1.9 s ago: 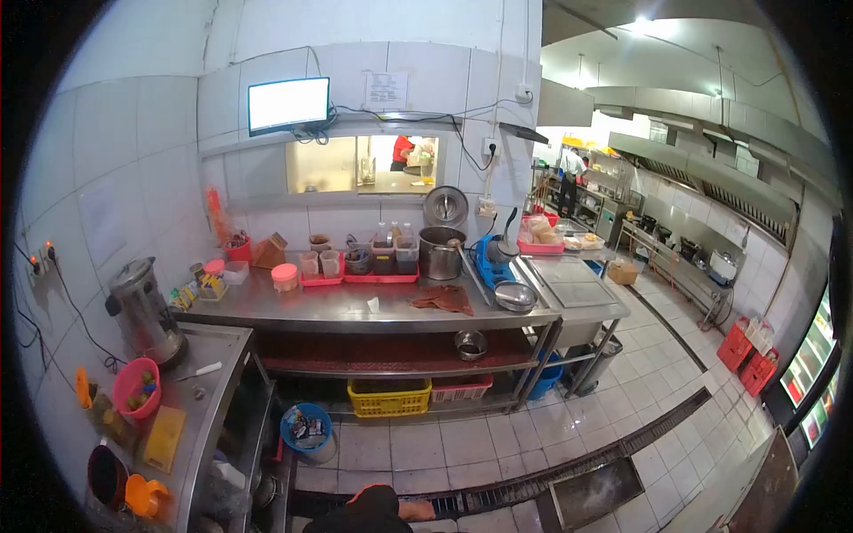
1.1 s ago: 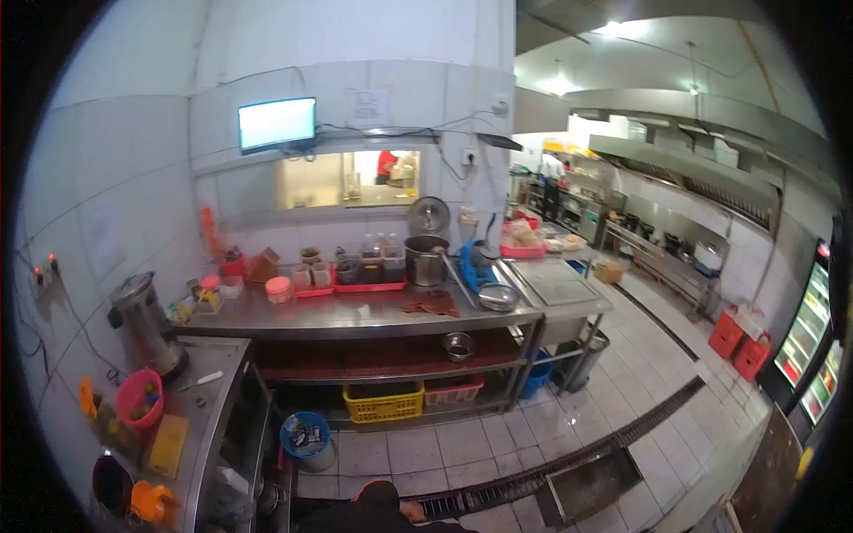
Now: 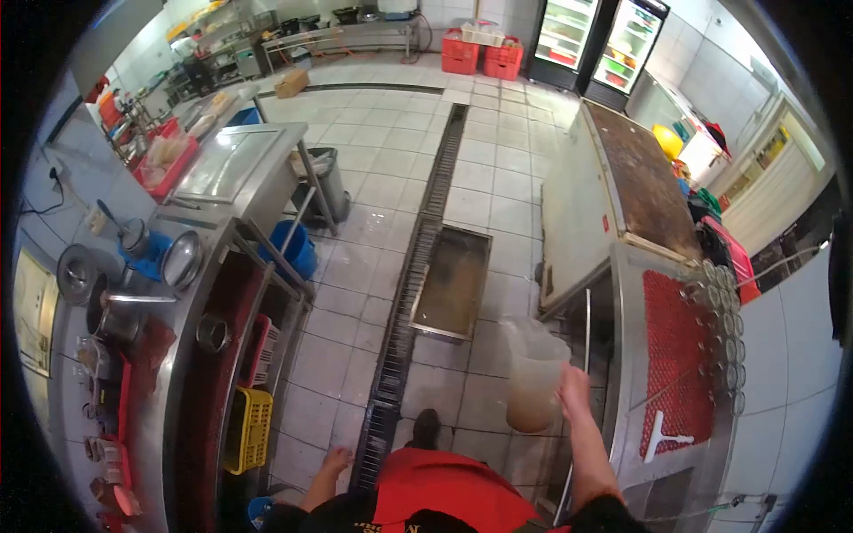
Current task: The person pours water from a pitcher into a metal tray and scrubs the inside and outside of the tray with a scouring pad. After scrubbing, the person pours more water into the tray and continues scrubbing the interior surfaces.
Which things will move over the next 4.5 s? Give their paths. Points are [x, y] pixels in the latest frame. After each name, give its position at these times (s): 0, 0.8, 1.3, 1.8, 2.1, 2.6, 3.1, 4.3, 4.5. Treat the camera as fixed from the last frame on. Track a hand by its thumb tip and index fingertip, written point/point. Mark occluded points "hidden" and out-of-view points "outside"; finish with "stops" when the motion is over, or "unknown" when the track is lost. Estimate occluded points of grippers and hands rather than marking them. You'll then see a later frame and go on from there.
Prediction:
translucent plastic pitcher: [536, 382] [608, 271] [639, 518] [642, 502] [639, 504] [654, 521] [541, 413] [663, 510] [639, 523]
left hand: [348, 450]/[352, 452] [345, 458]/[348, 456] [408, 459]/[408, 458] [395, 487]/[393, 485] [402, 481]/[399, 480] [401, 452]/[399, 457] [355, 450]/[357, 454] [385, 472]/[385, 471] [402, 479]/[402, 478]
right hand: [566, 363]/[560, 375] [553, 270]/[559, 275] [649, 512]/[645, 519] [625, 494]/[622, 499] [619, 491]/[616, 495] outside [570, 396]/[568, 410] [685, 510]/[676, 517] [652, 517]/[647, 528]

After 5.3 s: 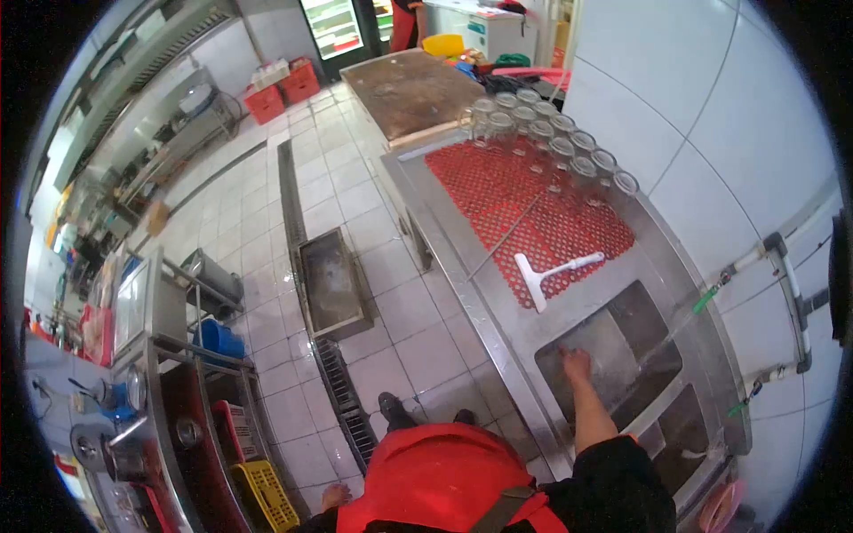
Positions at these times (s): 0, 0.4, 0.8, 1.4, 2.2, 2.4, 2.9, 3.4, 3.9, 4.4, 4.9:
translucent plastic pitcher: [602, 352] [578, 371] [572, 347] [346, 321] [336, 271] [410, 295] [607, 355] [605, 358] [593, 371] [378, 329] [340, 261]
left hand: [344, 481]/[349, 482] [338, 434]/[340, 436] [325, 440]/[327, 445] [303, 492]/[309, 492] [303, 452]/[307, 454] [317, 438]/[320, 440] [350, 432]/[351, 433] [353, 475]/[356, 476] [350, 433]/[353, 439] [328, 443]/[333, 446] [342, 494]/[346, 492]
right hand: [560, 350]/[571, 356] [601, 378]/[600, 391] [602, 374]/[604, 372] [321, 296]/[335, 298] [335, 250]/[337, 257] [462, 281]/[452, 304] [579, 356]/[585, 363] [566, 352]/[571, 361] [629, 381]/[623, 387] [377, 301]/[381, 311] [290, 278]/[296, 279]

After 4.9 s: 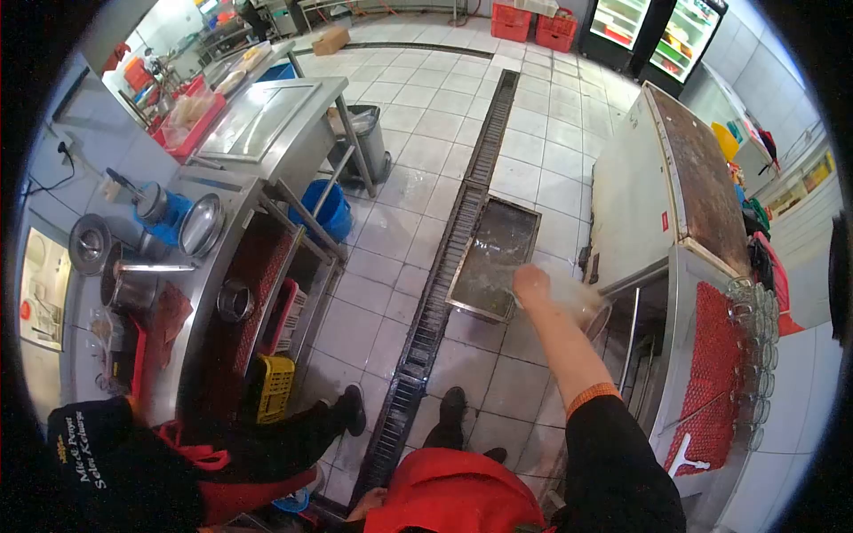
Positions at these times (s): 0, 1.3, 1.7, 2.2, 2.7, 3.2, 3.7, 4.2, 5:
translucent plastic pitcher: [576, 304] [734, 368] [734, 368] hidden hidden hidden hidden hidden hidden
steel wool scouring pad: hidden hidden hidden hidden [496, 245] [468, 225] [479, 200] [467, 233] [460, 243]
left hand: [384, 491]/[386, 488] [444, 428]/[447, 417] [424, 425]/[430, 422] [456, 269]/[456, 260] [478, 290]/[481, 288] [465, 281]/[467, 276] [462, 278]/[463, 275] [462, 278]/[463, 274] [435, 270]/[433, 266]
right hand: [519, 278]/[522, 281] [545, 449]/[550, 445] [555, 436]/[556, 427] [512, 273]/[511, 263] [494, 241]/[498, 237] [469, 226]/[471, 223] [472, 216]/[474, 218] [468, 227]/[471, 229] [456, 260]/[456, 261]

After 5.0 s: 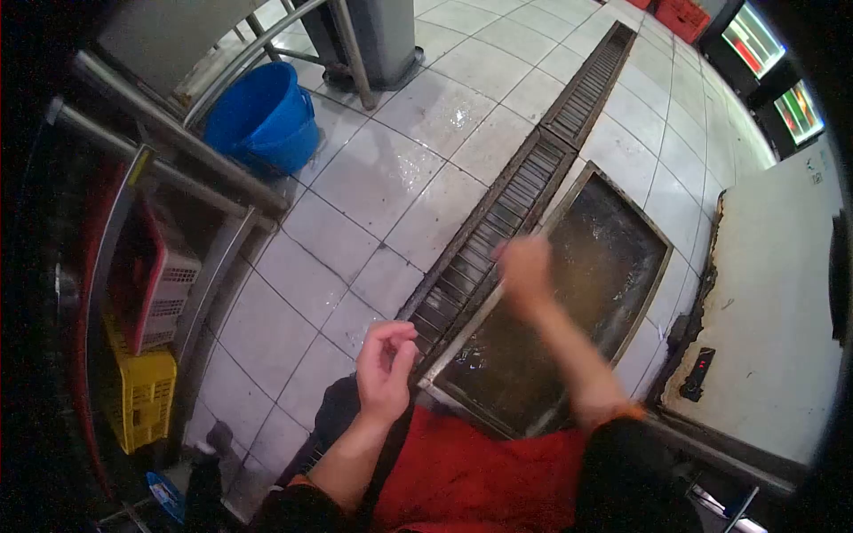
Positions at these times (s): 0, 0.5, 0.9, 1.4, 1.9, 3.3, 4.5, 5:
steel wool scouring pad: [507, 256] [449, 321] [479, 280] [465, 303] [574, 245] [652, 214] [656, 222] [604, 166]
left hand: [412, 345]/[410, 328] [392, 342]/[387, 322] [388, 324]/[384, 307] [464, 282]/[452, 252] [551, 260]/[534, 218] [549, 256]/[539, 219] [550, 258]/[535, 226] [549, 256]/[538, 227]
right hand: [484, 293]/[483, 293] [444, 347]/[438, 337] [445, 334]/[444, 331] [488, 281]/[485, 276] [588, 228]/[584, 229] [614, 171]/[626, 189] [638, 201]/[640, 198] [601, 155]/[611, 166]

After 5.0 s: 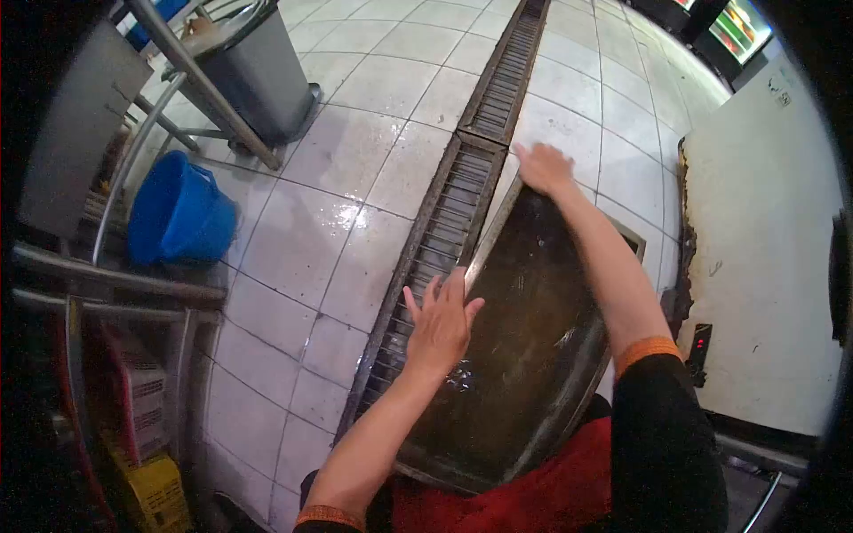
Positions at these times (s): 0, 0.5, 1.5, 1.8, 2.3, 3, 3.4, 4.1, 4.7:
rectangular metal tray: [522, 336] [519, 345] [531, 346] [541, 342] [543, 344] [529, 360] [522, 370] [511, 365] [499, 374]
steel wool scouring pad: [533, 163] [506, 160] [626, 283] [607, 353] [647, 258] [609, 362] [524, 483] [452, 469] [393, 461]
left hand: [478, 304]/[458, 272] [475, 302]/[440, 259] [476, 305]/[470, 266] [483, 307]/[479, 268] [483, 305]/[483, 266] [484, 303]/[481, 266] [485, 304]/[481, 268] [479, 302]/[472, 264] [474, 304]/[467, 266]
right hand: [525, 151]/[543, 159] [485, 176]/[495, 172] [609, 288]/[618, 271] [605, 333]/[616, 327] [632, 277]/[638, 279] [581, 388]/[598, 379] [527, 465]/[546, 456] [435, 492]/[427, 479] [407, 491]/[394, 477]

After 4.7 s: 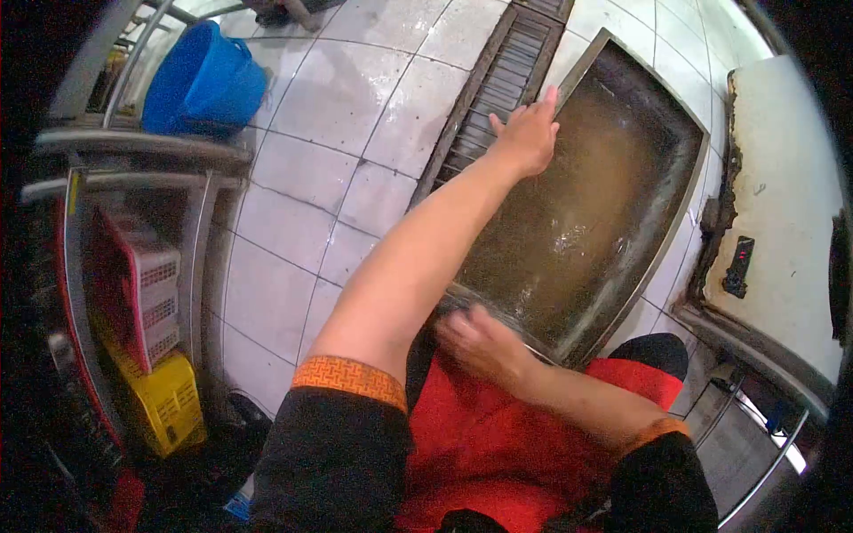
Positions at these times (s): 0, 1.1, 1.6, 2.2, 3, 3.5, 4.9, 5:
rectangular metal tray: [580, 207] [578, 203] [581, 208] [587, 213] [600, 203] [611, 197] [617, 181] [612, 183]
steel wool scouring pad: [450, 313] hidden hidden [533, 269] [501, 170] [560, 131] [527, 175] [567, 103]
left hand: [555, 127]/[548, 89] [558, 126]/[548, 87] [559, 128]/[554, 88] [561, 125]/[557, 85] [464, 114]/[480, 111] [527, 169]/[524, 139] [529, 159]/[525, 135] [524, 158]/[521, 134]
right hand: [465, 353]/[451, 334] [418, 285]/[376, 283] [411, 300]/[389, 277] [529, 267]/[536, 254] [493, 199]/[499, 184] [547, 139]/[549, 141] [540, 150]/[540, 150] [572, 97]/[568, 99]

